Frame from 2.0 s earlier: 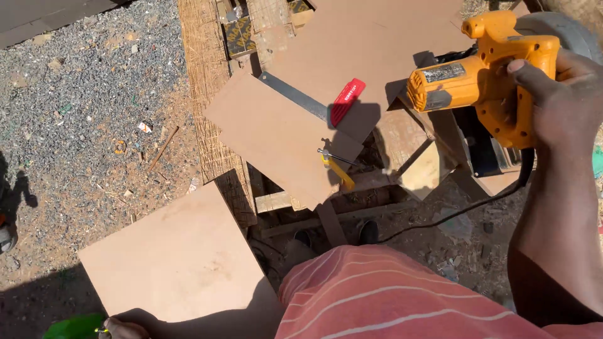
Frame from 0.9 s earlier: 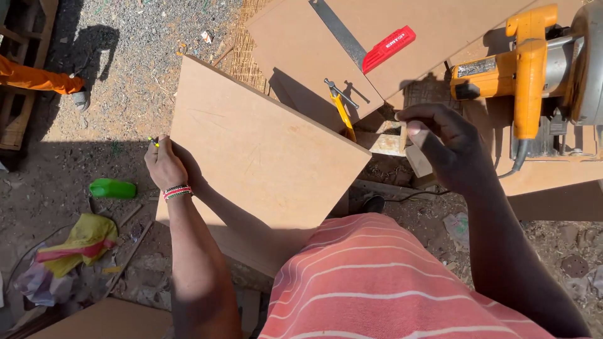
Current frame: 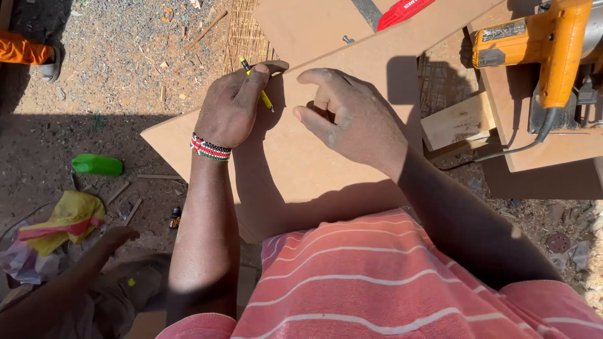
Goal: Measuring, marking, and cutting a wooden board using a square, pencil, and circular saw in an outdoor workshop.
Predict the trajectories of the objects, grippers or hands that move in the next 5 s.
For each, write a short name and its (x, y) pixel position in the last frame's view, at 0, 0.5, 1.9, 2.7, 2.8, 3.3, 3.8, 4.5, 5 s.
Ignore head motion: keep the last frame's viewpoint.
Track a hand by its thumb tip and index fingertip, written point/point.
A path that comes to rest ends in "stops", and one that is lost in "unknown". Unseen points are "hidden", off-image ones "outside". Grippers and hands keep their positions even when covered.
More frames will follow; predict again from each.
cut MDF panel: (301, 151) (289, 163) (76, 99) (229, 112) (232, 120) (240, 121) (246, 118) (237, 116) (242, 117)
yellow pencil: (257, 85) (240, 75) (264, 158) (283, 171) (286, 173) (318, 167) (315, 84) (318, 72) (324, 71)
left hand: (265, 62)/(268, 96) (247, 79)/(269, 65) (53, 108)/(90, 78) (208, 177)/(220, 168) (214, 177)/(224, 170) (226, 172)/(217, 162) (234, 171)/(231, 167) (223, 170)/(229, 167) (227, 170)/(234, 169)
right hand: (304, 109)/(301, 85) (264, 123)/(272, 126) (292, 161)/(261, 162) (251, 154)/(266, 143) (258, 160)/(265, 151) (308, 154)/(303, 156) (301, 79)/(302, 75) (308, 71)/(305, 72) (315, 70)/(311, 69)

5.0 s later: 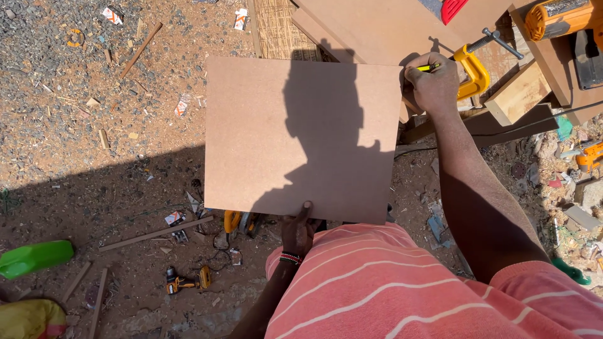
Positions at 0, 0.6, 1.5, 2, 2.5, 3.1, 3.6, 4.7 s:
cut MDF panel: (301, 139) (300, 139) (298, 131) (277, 130) (445, 54) (582, 236) (517, 155) hidden
yellow pencil: (426, 68) (415, 120) (396, 238) (430, 204) hidden hidden hidden (509, 170)
left hand: (307, 203)/(307, 200) (309, 201)/(297, 195) (304, 196)/(297, 195) (278, 198)/(279, 188) (362, 171)/(361, 151) outside (569, 135)/(551, 141) (581, 48)/(565, 48)
right hand: (410, 69)/(408, 69) (402, 124)/(400, 120) (382, 232)/(382, 228) (419, 187)/(402, 194) (551, 225)/(530, 204) (564, 248)/(565, 248) (528, 161)/(519, 163) (514, 170)/(503, 165)

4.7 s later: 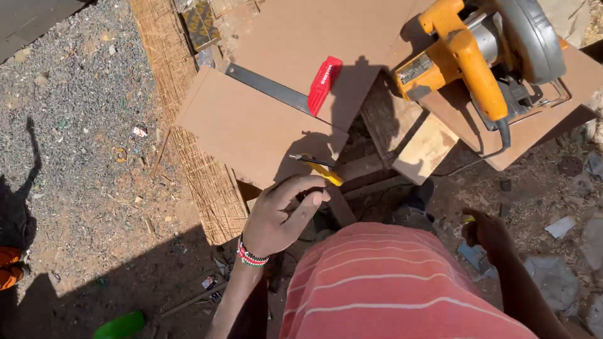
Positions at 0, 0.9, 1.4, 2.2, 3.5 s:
yellow C-clamp: (322, 170) (332, 160) (316, 154) (366, 203) (297, 196)
long MDF board: (320, 33) (320, 33) (320, 33) (333, 23) (292, 102)
small rectangular MDF board: (254, 127) (254, 127) (254, 127) (263, 130) (176, 207)
try square with red handle: (311, 96) (311, 96) (311, 96) (314, 98) (226, 197)
left hand: (321, 195)/(328, 184) (340, 133)/(345, 123) (343, 191)/(326, 173) (273, 159)/(255, 174) (182, 239)/(166, 237)
right hand: (473, 219)/(461, 215) (328, 181)/(323, 163) (325, 168)/(316, 167) (368, 204)/(376, 209) (307, 199)/(306, 197)

